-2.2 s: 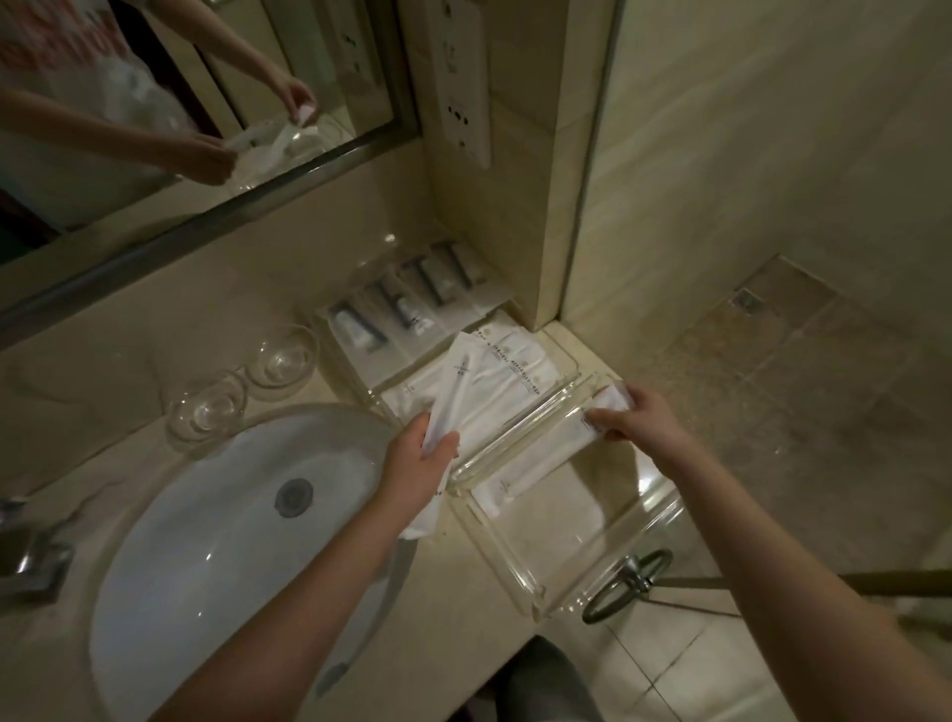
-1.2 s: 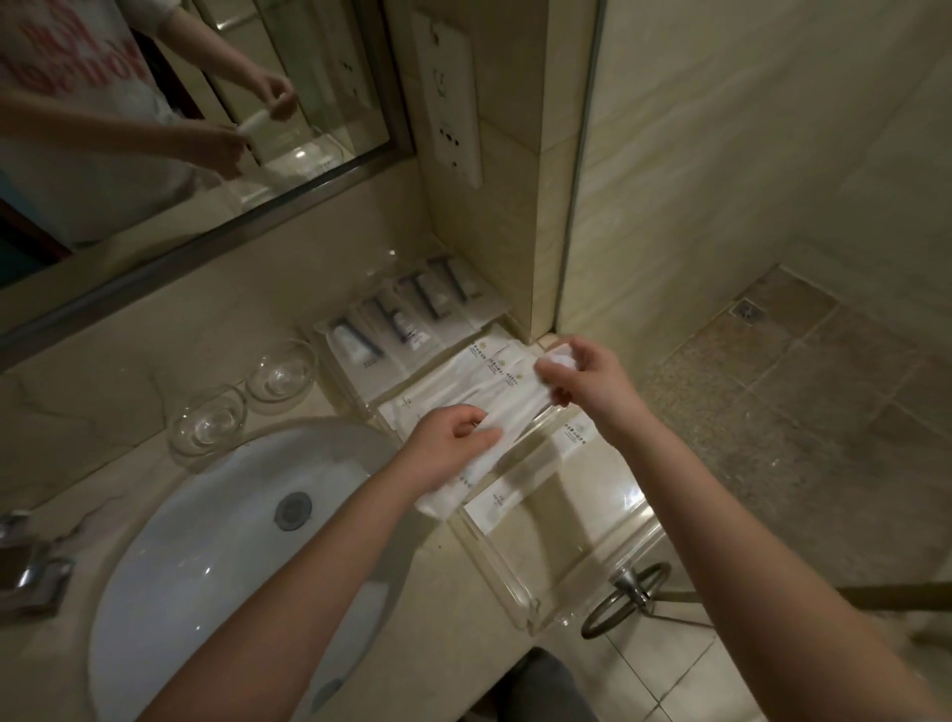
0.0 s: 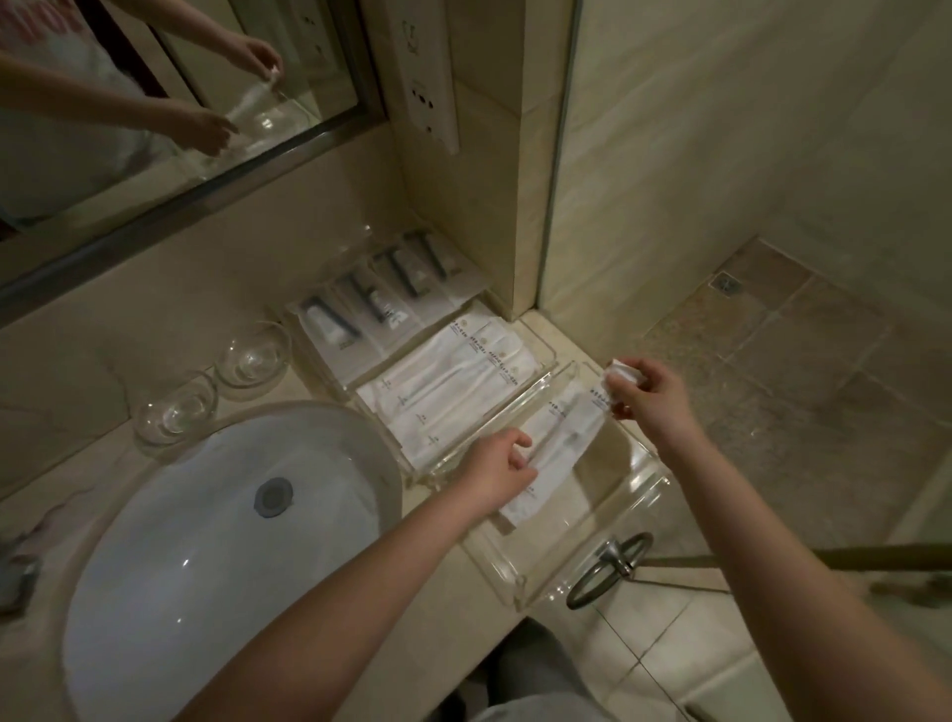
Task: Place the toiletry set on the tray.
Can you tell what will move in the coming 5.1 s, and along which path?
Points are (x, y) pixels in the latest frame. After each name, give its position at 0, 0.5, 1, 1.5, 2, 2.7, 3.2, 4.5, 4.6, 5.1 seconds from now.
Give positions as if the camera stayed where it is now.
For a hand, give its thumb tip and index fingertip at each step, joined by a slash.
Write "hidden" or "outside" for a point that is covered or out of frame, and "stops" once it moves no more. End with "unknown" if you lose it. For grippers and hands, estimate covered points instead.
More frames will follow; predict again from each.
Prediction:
white toiletry packet: (565, 444) (550, 461) (542, 457) (536, 468) stops
white toiletry packet: hidden hidden hidden hidden outside outside outside outside (8, 684) (294, 518)
slim white toiletry packet: hidden hidden hidden hidden outside outside outside outside outside (234, 481)
left hand: (533, 466)/(530, 442) (521, 506)/(531, 460) (500, 502)/(522, 454) (494, 491)/(507, 449) (234, 550)/(228, 514) outside outside outside outside (260, 498)/(253, 496)
right hand: (608, 377)/(607, 363) (585, 425)/(604, 406) (574, 451)/(573, 412) (565, 454)/(570, 404) (304, 537)/(304, 501) outside outside (115, 640)/(110, 648) (173, 612)/(162, 622) (391, 470)/(405, 456)

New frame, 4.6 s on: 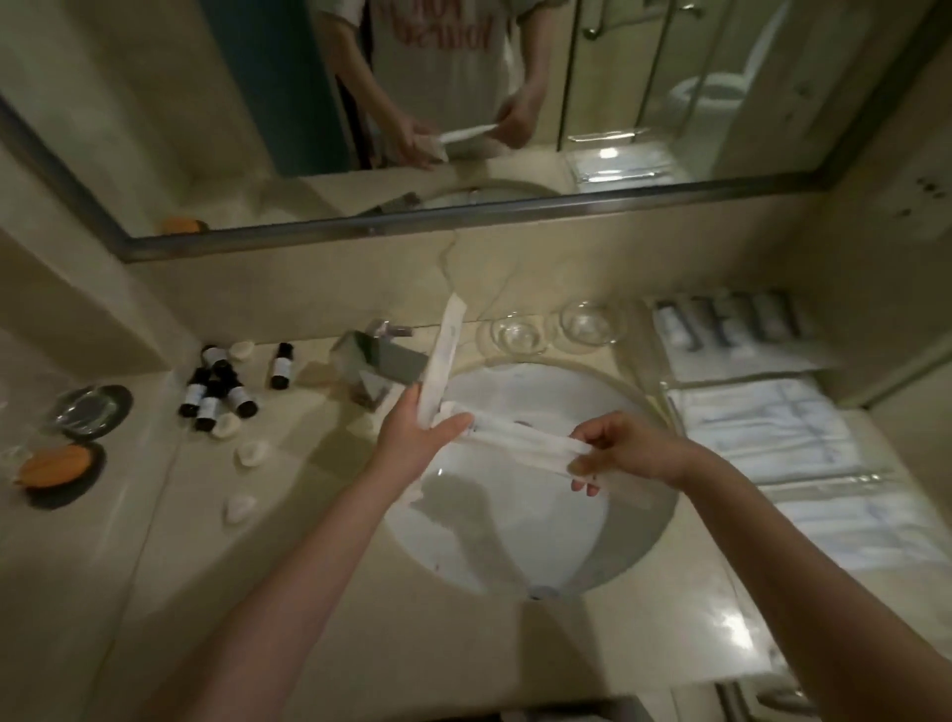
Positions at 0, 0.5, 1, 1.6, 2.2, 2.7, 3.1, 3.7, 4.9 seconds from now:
white toiletry packet: (538, 448) (707, 457) (828, 492) (929, 577) (857, 581) (934, 591) stops
slim white toiletry packet: (437, 380) (623, 407) (744, 465) (818, 503) (831, 509) (934, 508) (859, 431) outside (911, 620)
left hand: (470, 413)/(447, 398) (650, 430)/(635, 425) (757, 498)/(753, 481) (808, 520)/(789, 525) (813, 524)/(801, 534) (839, 454)/(825, 468) (847, 454)/(855, 454) (926, 569)/(907, 572) (829, 620)/(846, 580)
right hand: (569, 471)/(569, 473) (755, 470)/(771, 466) (868, 459)/(861, 477) outside (940, 564)/outside outside (858, 507)/(879, 510) outside (898, 595)/(939, 568)

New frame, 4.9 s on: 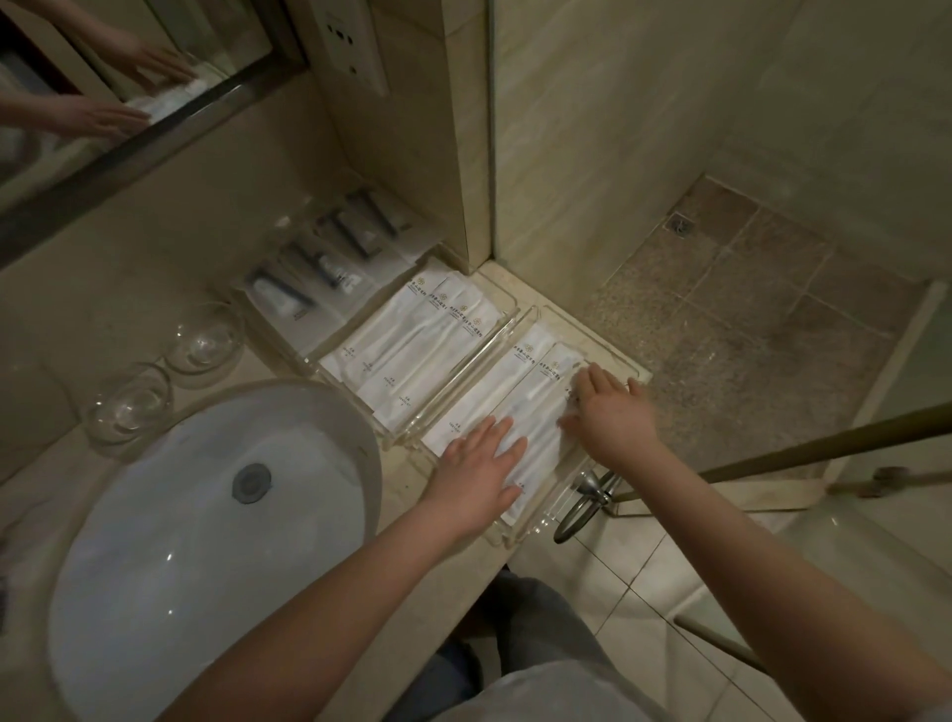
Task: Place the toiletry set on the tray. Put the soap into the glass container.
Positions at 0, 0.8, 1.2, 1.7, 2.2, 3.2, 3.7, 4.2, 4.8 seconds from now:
small round white soap: hidden hidden hidden hidden outside outside outside outside (46, 442)
left hand: (520, 480)/(522, 430) (505, 457)/(506, 427) (511, 464)/(505, 413) (501, 472)/(492, 414) (248, 522)/(237, 484) outside outside outside (64, 500)/(42, 467)
right hand: (559, 414)/(577, 366) (560, 437)/(585, 397) (566, 400)/(573, 361) (568, 391)/(566, 342) (309, 482)/(293, 433) outside outside outside (139, 447)/(138, 407)

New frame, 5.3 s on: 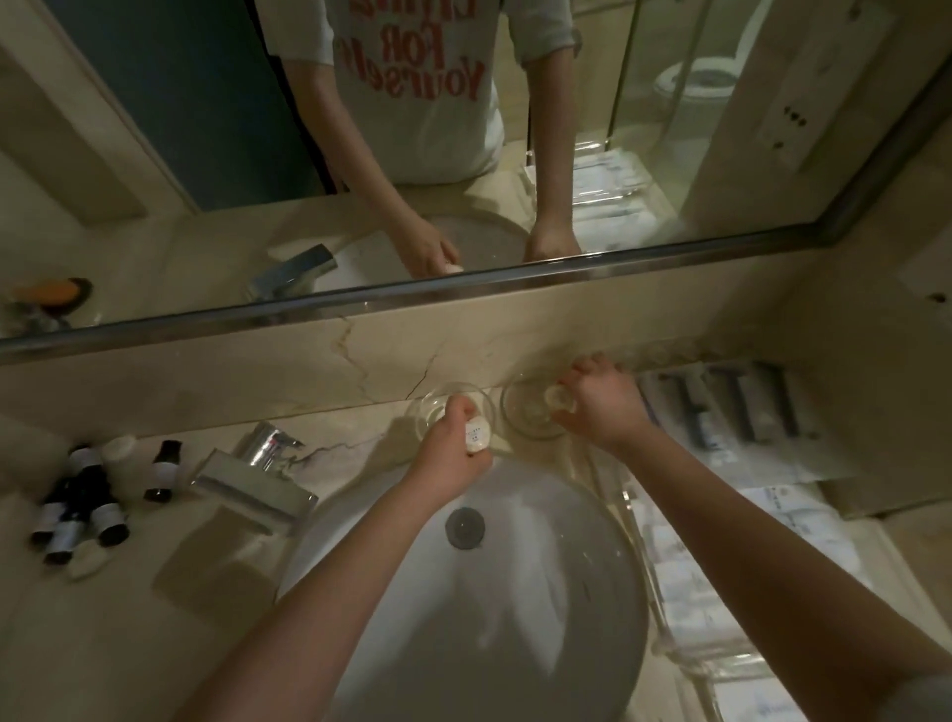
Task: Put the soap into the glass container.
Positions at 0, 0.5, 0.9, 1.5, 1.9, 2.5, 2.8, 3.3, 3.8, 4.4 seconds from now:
small round white soap: (476, 433) (520, 395) (527, 401) (502, 408) stops
small round white soap: (86, 560) (86, 560) (86, 560) (86, 560) (86, 560) (86, 560) (99, 557) (70, 553) (37, 547) (214, 513)
small round white soap: (117, 448) (117, 448) (117, 448) (117, 448) (117, 448) (117, 448) (117, 448) (95, 465) (64, 489) (304, 485)
left hand: (488, 449)/(477, 413) (527, 413)/(516, 385) (531, 412)/(524, 385) (479, 417)/(469, 384) (261, 516)/(252, 475) (39, 582)/(24, 561) (82, 565)/(72, 531) (87, 567)/(79, 550) (29, 555)/(8, 522) (215, 534)/(202, 482)
right hand: (552, 414)/(563, 385) (552, 408)/(558, 378) (556, 405)/(552, 366) (527, 425)/(531, 391) (331, 524)/(328, 482) (122, 511)/(113, 474) (119, 484)/(114, 452) (66, 474)/(84, 454) (46, 511)/(30, 479) (284, 523)/(261, 478)

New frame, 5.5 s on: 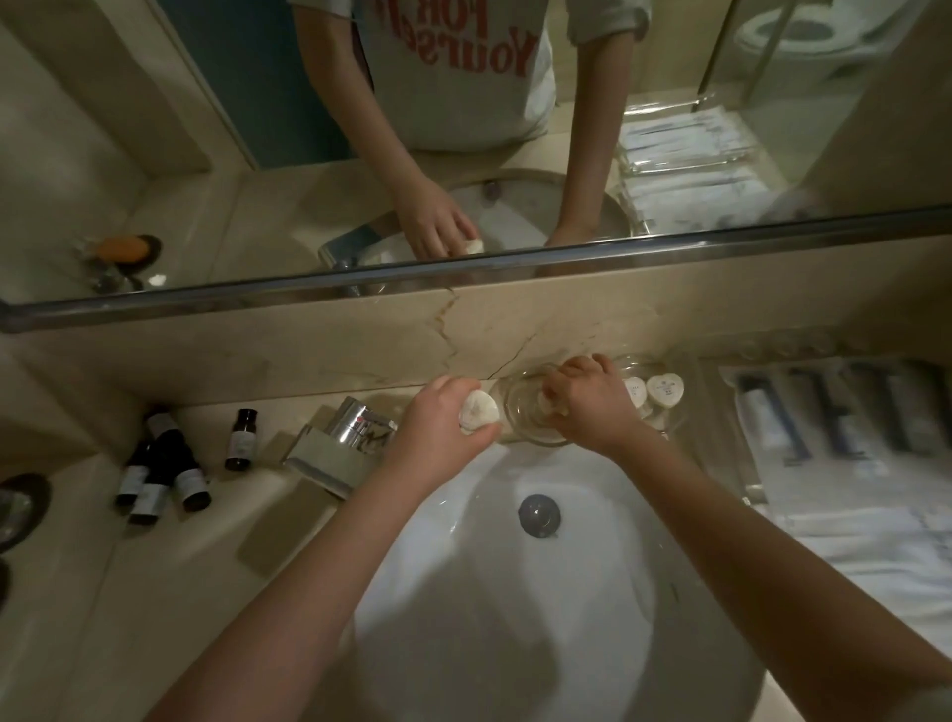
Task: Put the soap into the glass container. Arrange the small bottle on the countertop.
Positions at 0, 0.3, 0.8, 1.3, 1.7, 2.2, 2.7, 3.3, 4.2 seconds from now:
small round white soap: (478, 411) (481, 409) (499, 386) (515, 398) (524, 404) (531, 401) (537, 403) hidden hidden
small round white soap: (547, 403) (558, 398) (550, 424) (555, 410) (558, 402) (565, 397) (571, 400) stops
left hand: (495, 426)/(478, 385) (500, 423)/(484, 382) (520, 405)/(498, 348) (500, 424)/(481, 390) (509, 419)/(501, 389) (536, 413)/(533, 383) (544, 416)/(537, 381) (391, 445)/(381, 408) (158, 474)/(156, 491)
right hand: (554, 416)/(556, 400) (556, 413)/(554, 389) (509, 388)/(491, 385) (517, 409)/(533, 382) (546, 399)/(549, 363) (565, 429)/(578, 400) (561, 415)/(570, 381) (461, 468)/(459, 418) (210, 443)/(249, 425)

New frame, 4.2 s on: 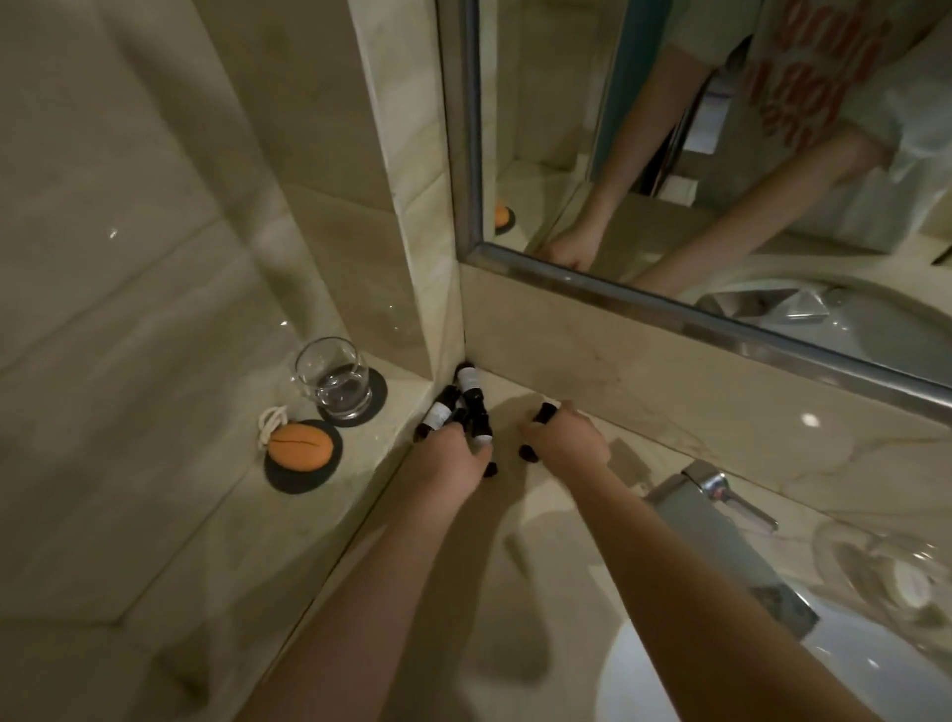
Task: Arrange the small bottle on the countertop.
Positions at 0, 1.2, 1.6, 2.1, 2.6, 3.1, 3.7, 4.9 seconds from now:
small dark bottle with white label: (537, 432) outside outside outside outside outside outside hidden
small dark bottle with white label: (482, 442) (824, 623) outside outside outside outside outside outside
left hand: (486, 433)/(465, 443) (835, 644)/(841, 661) outside outside outside outside outside outside
right hand: (526, 427)/(555, 425) outside outside outside outside outside outside outside

